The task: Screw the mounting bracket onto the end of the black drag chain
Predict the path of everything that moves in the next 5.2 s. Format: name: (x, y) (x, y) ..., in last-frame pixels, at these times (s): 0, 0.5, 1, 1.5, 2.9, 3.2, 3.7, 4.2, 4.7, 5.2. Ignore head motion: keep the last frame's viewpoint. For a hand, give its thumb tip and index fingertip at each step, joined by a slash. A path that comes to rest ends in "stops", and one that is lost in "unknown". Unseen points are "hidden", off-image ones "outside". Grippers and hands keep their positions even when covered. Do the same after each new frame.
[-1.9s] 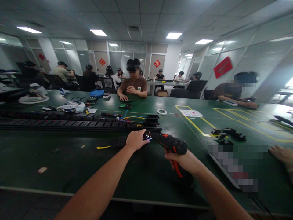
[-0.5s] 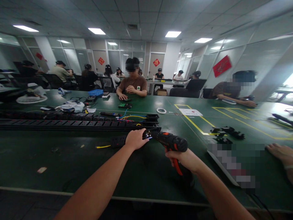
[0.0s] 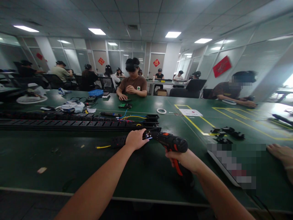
right hand: (167, 155)/(167, 154) (167, 156)/(165, 152) (168, 155)/(167, 152) (170, 153)/(168, 151) (168, 156)/(167, 154) (168, 156)/(167, 154) (168, 156)/(167, 155) (165, 153)/(163, 148) (169, 150)/(168, 149) (171, 153)/(167, 151)

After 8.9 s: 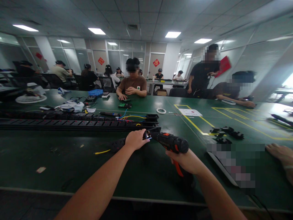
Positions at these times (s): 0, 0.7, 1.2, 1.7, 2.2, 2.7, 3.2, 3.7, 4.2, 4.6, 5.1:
right hand: (167, 152)/(169, 156) (168, 151)/(165, 148) (167, 153)/(165, 150) (167, 153)/(167, 152) (168, 153)/(166, 151) (168, 154)/(168, 154) (167, 154)/(168, 155) (167, 155)/(166, 154) (168, 153)/(166, 153) (167, 153)/(166, 153) (164, 156)/(164, 156)

